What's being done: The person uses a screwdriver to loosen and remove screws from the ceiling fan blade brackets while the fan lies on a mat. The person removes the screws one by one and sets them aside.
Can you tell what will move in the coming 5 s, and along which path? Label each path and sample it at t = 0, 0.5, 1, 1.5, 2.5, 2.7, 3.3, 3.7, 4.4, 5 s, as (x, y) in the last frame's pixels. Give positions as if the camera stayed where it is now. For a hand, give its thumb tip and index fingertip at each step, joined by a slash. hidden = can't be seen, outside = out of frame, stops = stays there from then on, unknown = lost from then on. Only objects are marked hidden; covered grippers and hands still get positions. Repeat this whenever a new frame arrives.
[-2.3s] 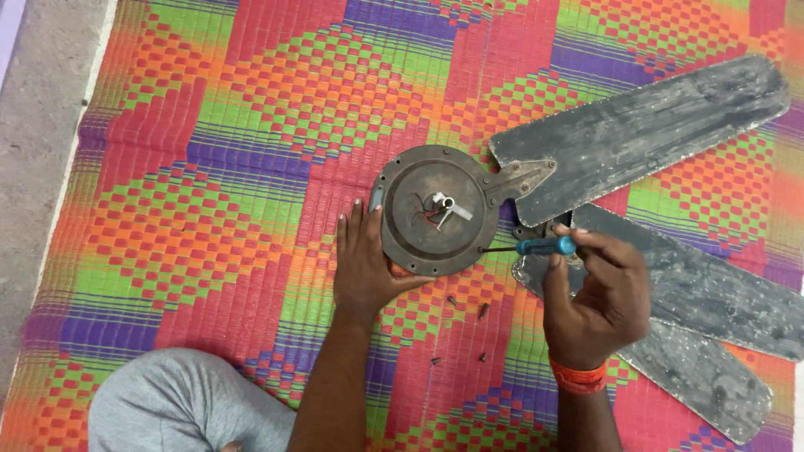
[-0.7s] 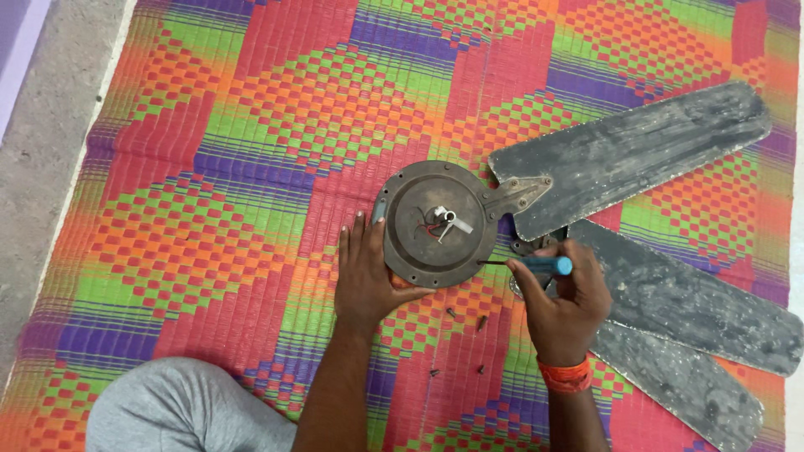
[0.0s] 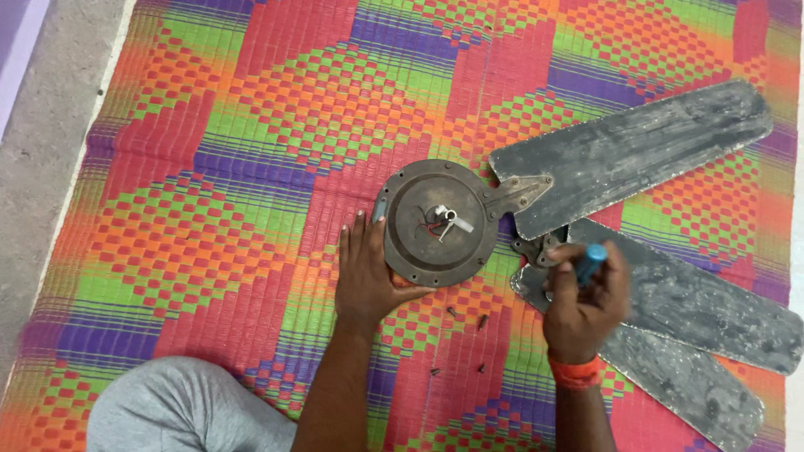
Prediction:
blue-handled screwdriver: (587, 265) (498, 260) (509, 266) (488, 309) (480, 267) (485, 265) (485, 274) (590, 261) (549, 250) (550, 245)
small dark screw: (481, 261) (478, 262) (486, 265) (480, 320) hidden hidden hidden (484, 309) stops
left hand: (432, 295)/(383, 220) (431, 295)/(381, 220) (431, 295)/(380, 220) (431, 294)/(379, 220) (435, 289)/(380, 210) (434, 290)/(378, 207) (423, 267)/(378, 205) stops
right hand: (568, 260)/(602, 232) (476, 264)/(493, 248) (488, 272)/(498, 257) (481, 330)/(487, 314) (466, 263)/(474, 259) (470, 267)/(481, 257) (468, 273)/(478, 266) (574, 255)/(573, 244) (543, 251)/(564, 234) (548, 250)/(591, 223)

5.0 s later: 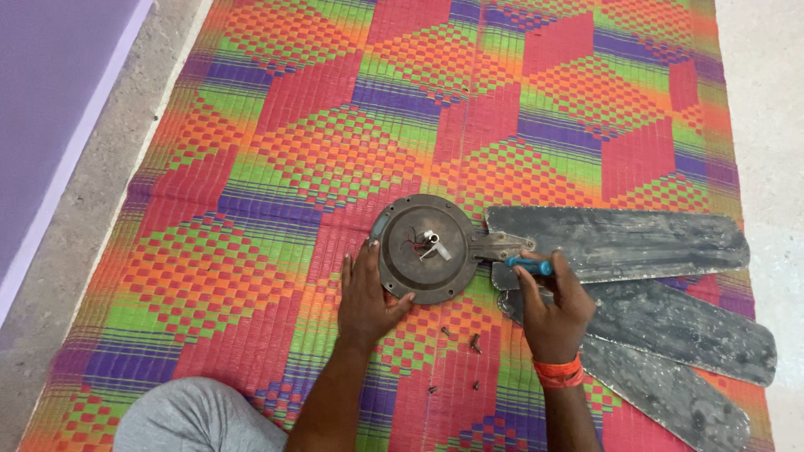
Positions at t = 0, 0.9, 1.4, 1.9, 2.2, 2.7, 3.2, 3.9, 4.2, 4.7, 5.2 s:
blue-handled screwdriver: (521, 264) (500, 251) (499, 248) (508, 247) (506, 247) (496, 250) (513, 251) (508, 251) (503, 254) (500, 258) (487, 261)
left hand: (413, 297)/(374, 243) (425, 314)/(372, 244) stops
right hand: (521, 269)/(551, 242) (494, 255)/(519, 239) (499, 257)/(529, 228) (492, 249)/(531, 232) (494, 252)/(520, 235) (487, 259)/(494, 238) (521, 253)/(527, 230) (513, 251)/(526, 265) (509, 253)/(530, 267) (517, 272)/(516, 268) (509, 277)/(517, 278)

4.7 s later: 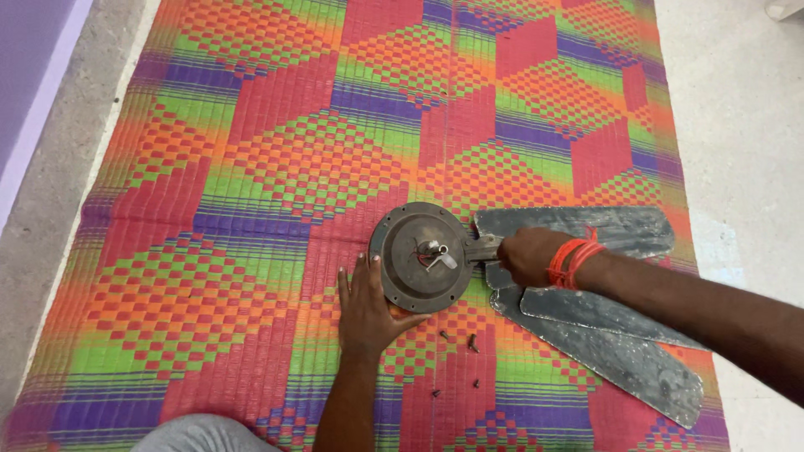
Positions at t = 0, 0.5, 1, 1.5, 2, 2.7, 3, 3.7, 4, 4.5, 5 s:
blue-handled screwdriver: (496, 257) (486, 262) (482, 256) (484, 256) (517, 253) (522, 252) stops
right hand: (515, 270)/(511, 267) (508, 276)/(516, 276) (495, 249)/(486, 241) (498, 242)/(482, 234) (534, 227)/(535, 236) (524, 251)/(565, 239) (518, 251)/(532, 235) (549, 250)/(546, 242) (538, 252)/(547, 254) (540, 251)/(547, 247) (542, 246)/(547, 246)

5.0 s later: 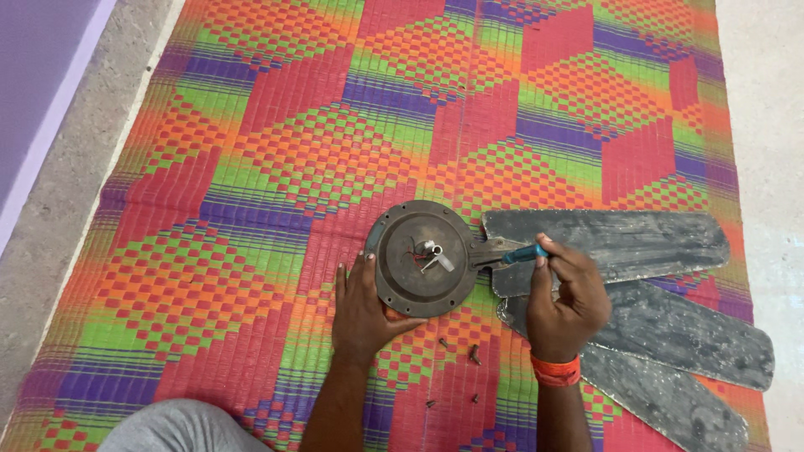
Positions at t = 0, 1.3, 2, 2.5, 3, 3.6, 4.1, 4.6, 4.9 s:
right hand: (539, 253)/(544, 253) (523, 261)/(557, 256) (551, 259)/(558, 253) (531, 258)/(545, 250) (530, 258)/(538, 250) (555, 257)/(562, 264) (545, 254)/(549, 258) (529, 261)/(547, 270) (539, 258)/(548, 265)

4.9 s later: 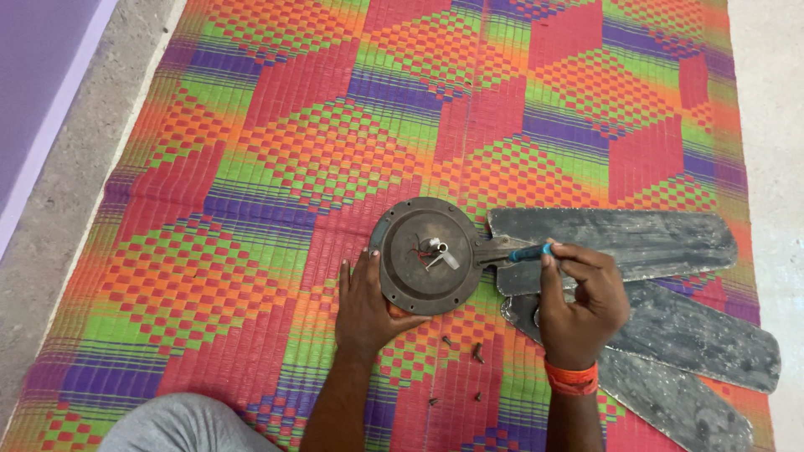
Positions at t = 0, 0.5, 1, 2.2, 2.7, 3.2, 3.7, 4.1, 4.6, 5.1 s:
right hand: (547, 257)/(557, 264) (552, 252)/(561, 257) (541, 257)/(560, 262) (544, 257)/(552, 255) (539, 258)/(553, 261) (540, 256)/(555, 255) (536, 258)/(556, 277) (527, 261)/(546, 284) (529, 262)/(547, 278) (537, 263)/(555, 274)

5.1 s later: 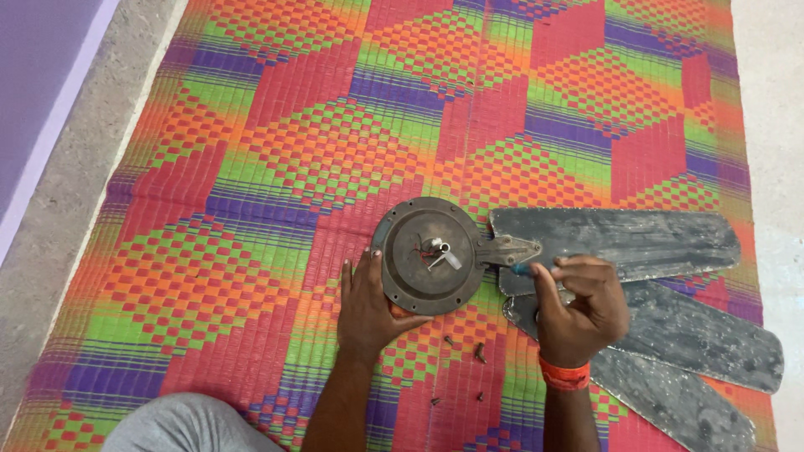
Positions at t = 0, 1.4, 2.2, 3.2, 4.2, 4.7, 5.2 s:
blue-handled screwdriver: (523, 269) (549, 256) (550, 263) (530, 267) (531, 264) stops
right hand: (539, 263)/(556, 275) (551, 260)/(586, 232) (545, 264)/(581, 247) (526, 268)/(547, 258) (554, 271)/(554, 266) (557, 271)/(554, 259) (559, 268)/(564, 251)

